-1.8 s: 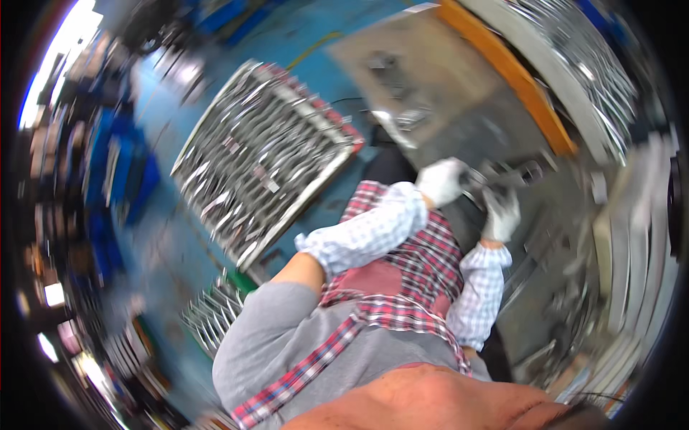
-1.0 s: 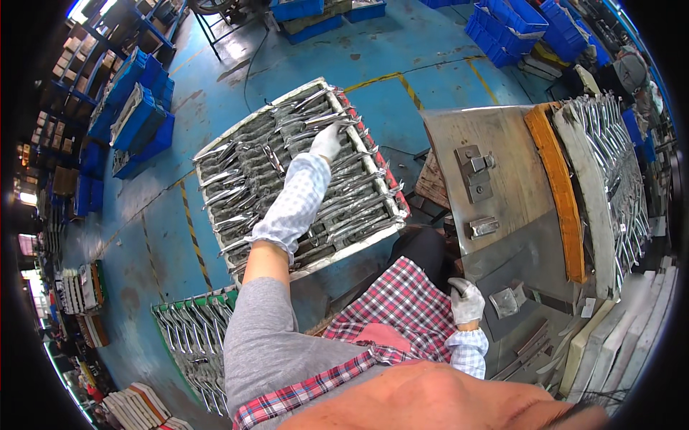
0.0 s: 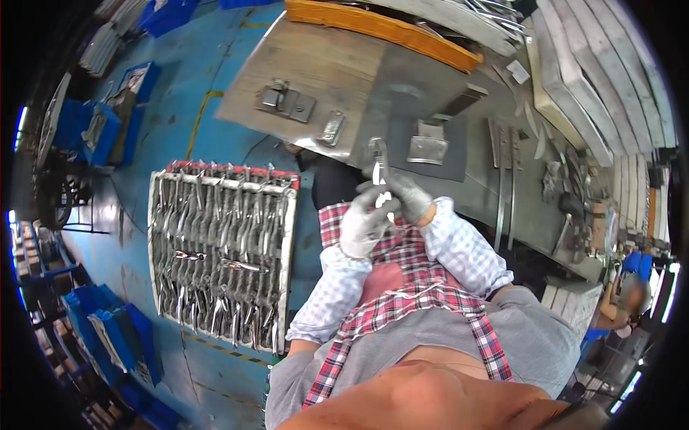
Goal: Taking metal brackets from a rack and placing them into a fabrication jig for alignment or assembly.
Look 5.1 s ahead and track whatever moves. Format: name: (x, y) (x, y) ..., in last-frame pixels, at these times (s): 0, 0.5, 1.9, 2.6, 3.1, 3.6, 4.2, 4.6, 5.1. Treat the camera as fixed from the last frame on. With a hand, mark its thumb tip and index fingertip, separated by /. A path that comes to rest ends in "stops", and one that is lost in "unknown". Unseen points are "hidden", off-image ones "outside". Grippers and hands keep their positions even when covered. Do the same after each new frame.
chrome tubular bracket: (380, 177) (460, 141) (422, 159) (470, 215) (454, 220) (449, 134) (431, 137) (427, 137) (425, 145)
left hand: (388, 219)/(388, 204) (418, 198)/(418, 189) (419, 166)/(410, 167) (461, 255)/(455, 247) (442, 220)/(450, 204) (403, 164)/(400, 158) (415, 161)/(404, 159) (414, 163)/(401, 161) (420, 167)/(409, 169)
right hand: (388, 178)/(369, 177) (454, 150)/(446, 142) (434, 164)/(431, 155) (457, 223)/(454, 216) (466, 212)/(457, 212) (430, 151)/(433, 145) (435, 170)/(438, 163) (432, 169)/(437, 160) (432, 162)/(431, 150)

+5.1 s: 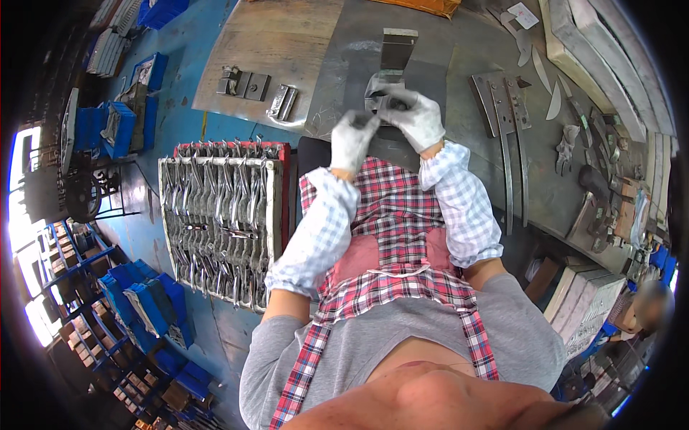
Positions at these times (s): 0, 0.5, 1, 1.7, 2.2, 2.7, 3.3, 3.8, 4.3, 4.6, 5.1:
chrome tubular bracket: (379, 97) (439, 176) (460, 199) (405, 77) (394, 84) (390, 87) (329, 125) hidden hidden hidden hidden
chrome tubular bracket: hidden hidden hidden hidden hidden hidden hidden hidden (178, 181) (291, 156) (425, 84)
left hand: (377, 121)/(369, 125) (425, 201)/(415, 185) (433, 176)/(427, 162) (366, 133)/(368, 131) (376, 111)/(364, 106) (378, 114)/(367, 111) (334, 141)/(315, 126) (210, 183)/(210, 183) (185, 169)/(187, 172) (262, 170)/(267, 157) (375, 140)/(377, 135)
right hand: (386, 115)/(383, 101) (455, 169)/(431, 173) (454, 217)/(452, 211) (383, 105)/(390, 95) (403, 120)/(399, 112) (406, 123)/(402, 116) (345, 154)/(345, 145) (363, 168)/(362, 159) (360, 170)/(356, 161) (316, 156)/(313, 137) (402, 98)/(401, 90)

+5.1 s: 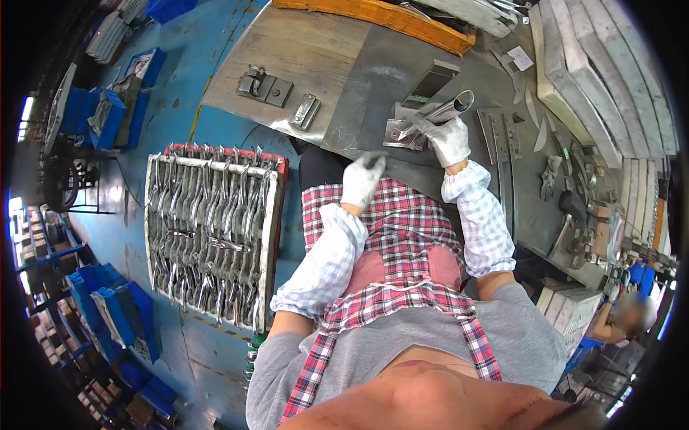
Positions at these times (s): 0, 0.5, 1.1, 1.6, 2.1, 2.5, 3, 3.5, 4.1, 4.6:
chrome tubular bracket: (439, 114) (408, 107) (411, 106) (280, 160) hidden hidden hidden hidden hidden hidden
chrome tubular bracket: hidden hidden hidden hidden hidden (170, 196) (435, 117) (416, 109) (405, 109) (328, 155)
left hand: (384, 160)/(384, 157) (388, 134)/(379, 130) (391, 133)/(376, 132) (282, 170)/(273, 156) (191, 182)/(190, 181) (176, 209)/(173, 213) (376, 167)/(373, 160) (388, 134)/(382, 126) (387, 136)/(372, 134) (326, 158)/(315, 148)
right hand: (417, 124)/(417, 116) (415, 132)/(417, 122) (413, 137)/(414, 129) (358, 155)/(346, 149) (379, 154)/(366, 150) (376, 161)/(368, 158) (401, 138)/(400, 132) (402, 129)/(403, 124) (408, 145)/(410, 137) (349, 174)/(346, 165)

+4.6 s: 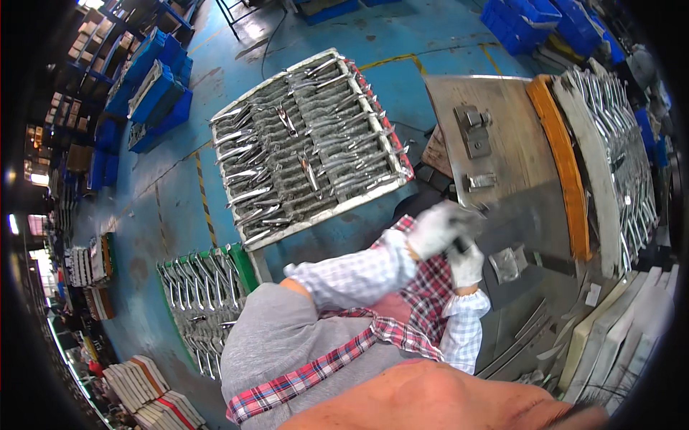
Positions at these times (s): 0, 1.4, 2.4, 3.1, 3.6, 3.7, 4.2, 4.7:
chrome tubular bracket: hidden (526, 280) (514, 248) (518, 251) (452, 233) (369, 142) hidden hidden
left hand: (462, 221)/(459, 206) (446, 268)/(460, 272) (491, 251)/(490, 242) (493, 252)/(491, 242) (449, 245)/(454, 224) (382, 154)/(387, 134) (318, 100)/(320, 93) (263, 91)/(258, 90)
right hand: (455, 245)/(458, 237) (505, 269)/(503, 264) (494, 269)/(503, 268) (501, 270)/(507, 269) (470, 250)/(470, 239) (483, 255)/(483, 246) (485, 262)/(485, 250) (474, 259)/(473, 252)

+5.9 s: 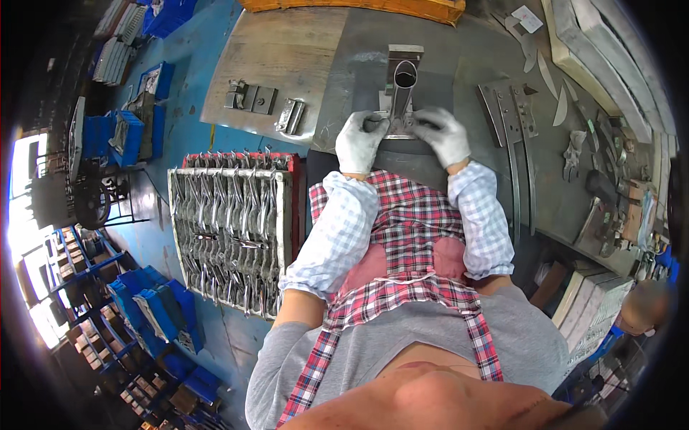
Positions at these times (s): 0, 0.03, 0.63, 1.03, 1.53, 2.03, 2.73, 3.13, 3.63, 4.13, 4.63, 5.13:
chrome tubular bracket: (402, 96) (401, 95) (399, 92) (410, 88) (400, 90) (299, 155) hidden hidden hidden hidden hidden hidden
chrome tubular bracket: hidden hidden hidden hidden hidden hidden hidden (180, 192) (414, 155) (426, 90) (405, 97) (396, 92)
left hand: (386, 123)/(376, 117) (386, 123)/(375, 119) (386, 124)/(374, 124) (392, 121)/(379, 120) (383, 123)/(370, 120) (304, 159)/(295, 146) (189, 190)/(185, 188) (191, 190)/(187, 184) (372, 167)/(387, 172) (375, 147)/(378, 142) (390, 125)/(377, 124) (382, 125)/(372, 123)
right hand: (416, 127)/(412, 118) (415, 131)/(411, 122) (420, 122)/(419, 111) (419, 127)/(420, 113) (412, 124)/(410, 119) (336, 175)/(332, 169) (371, 135)/(359, 130) (363, 148)/(353, 143) (409, 155)/(401, 146) (406, 111)/(404, 106) (412, 137)/(416, 125) (413, 120)/(413, 111)

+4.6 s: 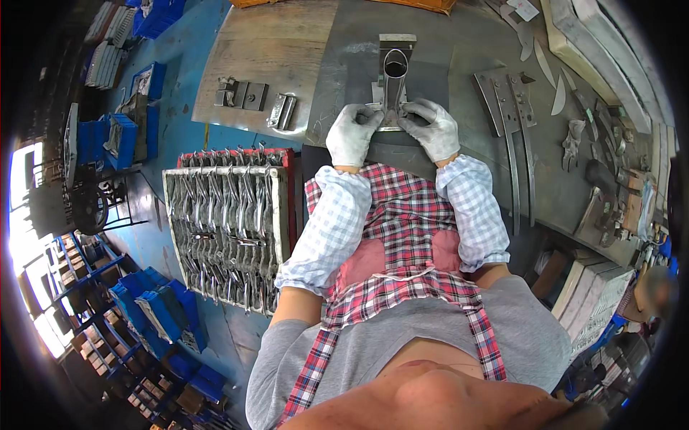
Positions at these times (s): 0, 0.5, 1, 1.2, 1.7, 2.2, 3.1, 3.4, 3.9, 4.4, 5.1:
chrome tubular bracket: (393, 87) (384, 82) (243, 180) (173, 182) (177, 171) (184, 188) hidden hidden hidden hidden hidden
chrome tubular bracket: hidden hidden hidden hidden hidden hidden hidden (184, 194) (431, 89) (403, 83) (397, 89)
left hand: (380, 115)/(366, 114) (372, 115)/(361, 114) (256, 183)/(246, 167) (181, 178)/(174, 174) (182, 175)/(180, 171) (194, 203)/(193, 203) (179, 206)/(180, 206) (190, 211)/(195, 209) (377, 163)/(382, 154) (381, 115)/(373, 109) (383, 118)/(369, 118)
right hand: (402, 126)/(406, 114) (402, 109)/(402, 101) (350, 130)/(337, 126) (378, 125)/(363, 123) (384, 121)/(368, 120) (383, 120)/(366, 119) (370, 127)/(353, 124) (336, 145)/(325, 137) (405, 107)/(398, 103) (406, 119)/(409, 107) (406, 119)/(410, 111)

